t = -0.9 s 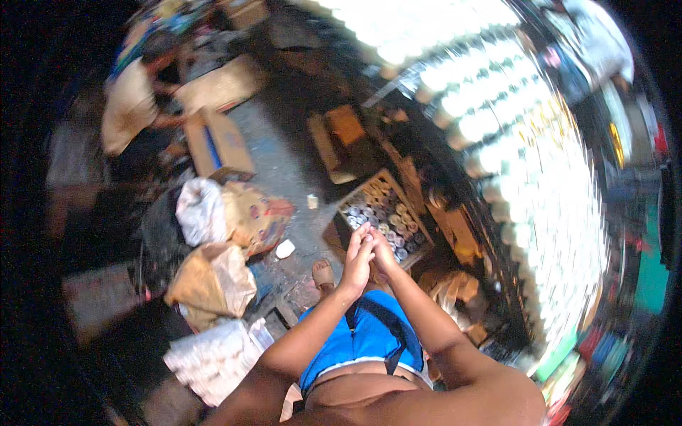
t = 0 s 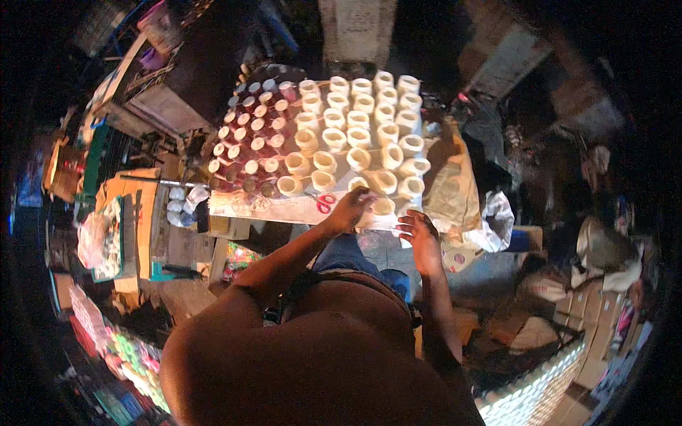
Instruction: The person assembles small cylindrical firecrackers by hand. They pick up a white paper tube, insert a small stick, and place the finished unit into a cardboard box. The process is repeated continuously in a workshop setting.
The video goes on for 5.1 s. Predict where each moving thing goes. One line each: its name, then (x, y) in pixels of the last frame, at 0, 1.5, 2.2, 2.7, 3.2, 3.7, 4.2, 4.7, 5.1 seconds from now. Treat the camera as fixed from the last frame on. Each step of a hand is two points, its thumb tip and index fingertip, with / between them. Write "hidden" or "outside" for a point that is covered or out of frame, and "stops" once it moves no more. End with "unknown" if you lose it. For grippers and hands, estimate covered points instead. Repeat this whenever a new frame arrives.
red cylindrical metal mold: (272, 168) (272, 168) (272, 168) (272, 168) (276, 163) (264, 136) (311, 106) (267, 128) (286, 99)
left hand: (372, 204)/(375, 199) (263, 196)/(262, 193) (255, 223)/(256, 219) (246, 190)/(249, 187) (244, 172)/(252, 175) (273, 136)/(273, 130) (252, 130)/(288, 129) (255, 127)/(275, 117) (238, 143)/(253, 143)
right hand: (420, 218)/(408, 214) (373, 188)/(364, 190) (332, 189)/(324, 193) (277, 174)/(277, 156) (279, 170)/(278, 154) (269, 129)/(285, 116) (265, 109)/(285, 91) (243, 136)/(252, 120) (259, 98)/(276, 85)

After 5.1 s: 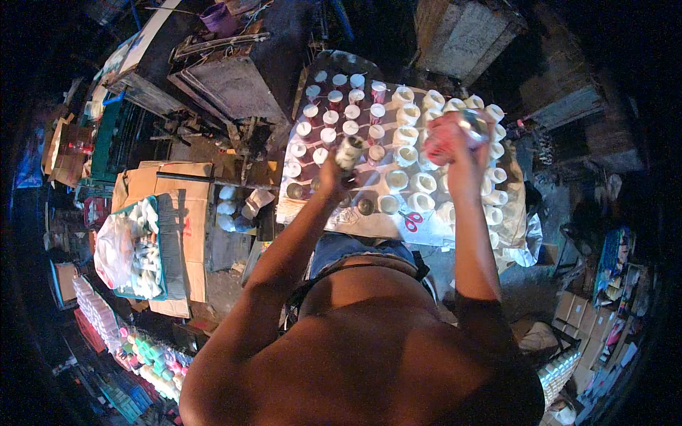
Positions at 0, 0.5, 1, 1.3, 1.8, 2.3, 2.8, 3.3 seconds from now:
red cylindrical metal mold: (453, 136) (364, 178) (371, 180) (371, 180) (372, 179) (372, 179) hidden hidden
red cylindrical metal mold: hidden hidden hidden hidden hidden (352, 177) (430, 141) (389, 152)
white tube: (348, 153) (330, 178) (349, 177) (406, 187) (441, 232) (453, 214) hidden hidden
left hand: (335, 147)/(351, 149) (340, 176)/(330, 170) (355, 180)/(347, 167) (407, 190)/(402, 168) (355, 183)/(355, 165) (358, 178)/(353, 167) (362, 142)/(395, 151) (369, 143)/(392, 145)
right hand: (435, 130)/(450, 118) (373, 180)/(369, 168) (375, 185)/(373, 160) (401, 214)/(412, 196) (428, 230)/(444, 228) (437, 228)/(451, 220) (399, 142)/(418, 125) (368, 156)/(381, 144)

